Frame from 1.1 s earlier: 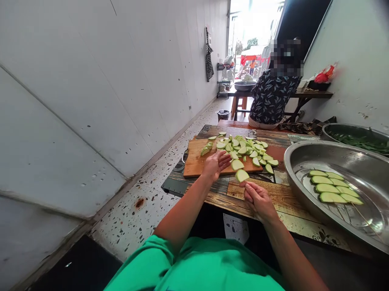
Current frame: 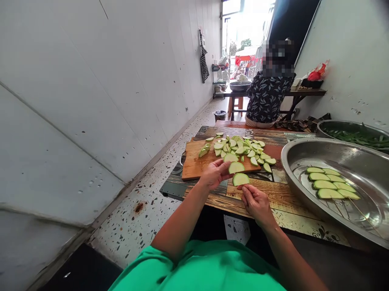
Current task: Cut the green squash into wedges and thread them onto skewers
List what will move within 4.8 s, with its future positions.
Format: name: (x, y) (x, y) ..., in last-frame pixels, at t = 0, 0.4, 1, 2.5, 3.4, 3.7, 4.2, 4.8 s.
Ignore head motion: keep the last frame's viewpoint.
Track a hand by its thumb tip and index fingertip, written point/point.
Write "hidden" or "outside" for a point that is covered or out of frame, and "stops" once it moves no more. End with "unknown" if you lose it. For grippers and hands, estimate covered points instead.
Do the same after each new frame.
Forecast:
wooden skewer with several squash slices: (239, 176) (233, 173) (209, 170) (232, 177) (230, 180) (230, 179) (247, 178) (262, 180)
green squash slice: (231, 158) (225, 158) (196, 165) (223, 169) (221, 171) (220, 170) (239, 168) (254, 168)
green squash slice: (203, 152) (203, 152) (203, 152) (204, 151) (210, 157) (211, 157) (209, 157) (204, 159)
left hand: (232, 160)/(232, 160) (233, 168)/(232, 169) (211, 179)/(210, 165) (201, 152)/(201, 152) (208, 155)/(209, 154) (210, 156)/(210, 154) (208, 155)/(208, 152) (231, 162)/(230, 160)
right hand: (241, 187)/(236, 189) (233, 183)/(229, 186) (217, 174)/(218, 175) (239, 189)/(237, 195) (241, 197)/(237, 195) (241, 196)/(237, 195) (256, 198)/(253, 195) (271, 201)/(265, 198)

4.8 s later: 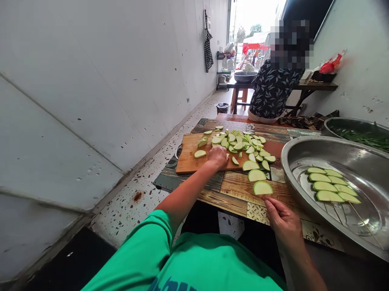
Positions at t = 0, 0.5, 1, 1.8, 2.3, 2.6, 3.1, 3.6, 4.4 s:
wooden skewer with several squash slices: (258, 179) (254, 180) (237, 181) (238, 181) (238, 181) (236, 179) (237, 180) (235, 179) (235, 178)
green squash slice: (250, 166) (246, 166) (228, 169) (230, 168) (230, 169) (229, 166) stops
small green squash slice: hidden (219, 151) (221, 152) (224, 153) (226, 154) (226, 152) (229, 152) stops
left hand: (228, 158)/(227, 156) (220, 156)/(223, 154) (221, 152)/(219, 150) (222, 153)/(221, 152) (224, 154)/(222, 153) (225, 149)/(223, 150) (228, 148)/(227, 152) stops
right hand: (265, 202)/(259, 197) (260, 203)/(255, 199) (245, 205)/(240, 199) (246, 204)/(242, 198) (246, 204)/(240, 200) (241, 203)/(237, 203) (240, 201)/(237, 205) (242, 198)/(238, 202) (237, 196)/(234, 200)

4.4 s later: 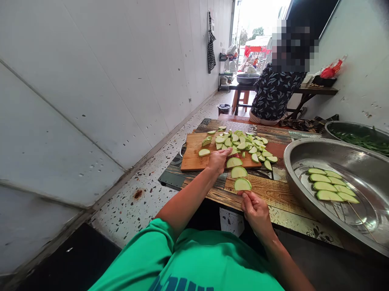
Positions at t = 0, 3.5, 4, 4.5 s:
wooden skewer with several squash slices: (239, 175) (345, 191) stops
green squash slice: (234, 162) (334, 176) stops
green squash slice: (204, 152) (204, 152) (206, 151) (209, 146)
small green squash slice: (233, 151) (329, 169) stops
left hand: (234, 147)/(233, 151) (207, 155)/(204, 150) (208, 155)/(207, 146) (213, 148)/(210, 143)

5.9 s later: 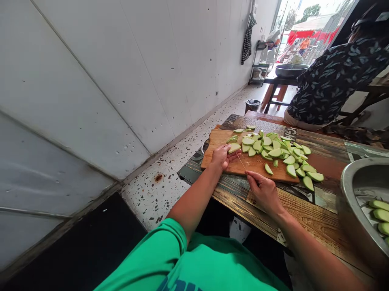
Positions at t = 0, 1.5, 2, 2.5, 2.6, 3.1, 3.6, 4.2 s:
green squash slice: (233, 148) (234, 148) (234, 148) (235, 148) (235, 148) (240, 149) (242, 146) (247, 149)
thin wooden skewer: (244, 168) (244, 169) (244, 169) (246, 170) (246, 170) (252, 185) (254, 184) (261, 188)
left hand: (232, 144)/(232, 142) (232, 145)/(233, 142) (233, 145)/(233, 142) (233, 145)/(233, 144) (233, 146)/(233, 143) (238, 146)/(236, 144) (239, 140)/(241, 140) (245, 143)/(247, 144)
right hand: (248, 176)/(243, 173) (247, 176)/(242, 173) (248, 176)/(242, 172) (247, 176)/(243, 173) (248, 175)/(243, 174) (245, 174)/(240, 177) (249, 171)/(244, 175) (253, 170)/(248, 173)

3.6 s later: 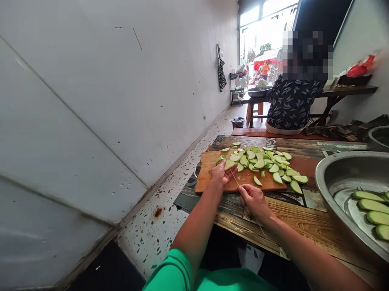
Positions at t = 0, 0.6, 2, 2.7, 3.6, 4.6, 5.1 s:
green squash slice: (229, 164) (234, 166) (231, 169) (242, 175) (243, 170) (230, 180) (230, 180)
thin wooden skewer: (246, 199) (251, 202) (246, 196) (249, 196) (249, 184) (235, 186) (235, 186)
left hand: (225, 159)/(227, 159) (231, 161)/(232, 162) (229, 163)/(228, 163) (239, 167)/(239, 169) (224, 160)/(220, 157) (211, 158)/(211, 156) (212, 159)/(212, 157)
right hand: (237, 187)/(236, 192) (240, 185)/(238, 189) (237, 186)/(238, 190) (240, 181)/(238, 186) (244, 181)/(243, 186) (237, 191)/(236, 197) (237, 191)/(236, 197)

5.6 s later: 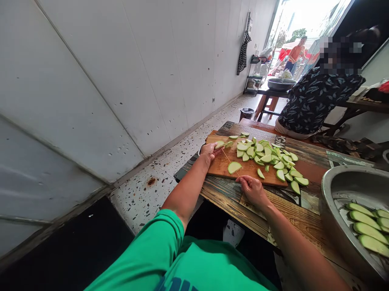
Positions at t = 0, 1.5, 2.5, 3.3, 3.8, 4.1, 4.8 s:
green squash slice: (219, 145) (219, 145) (225, 147) (227, 145) (227, 146) stops

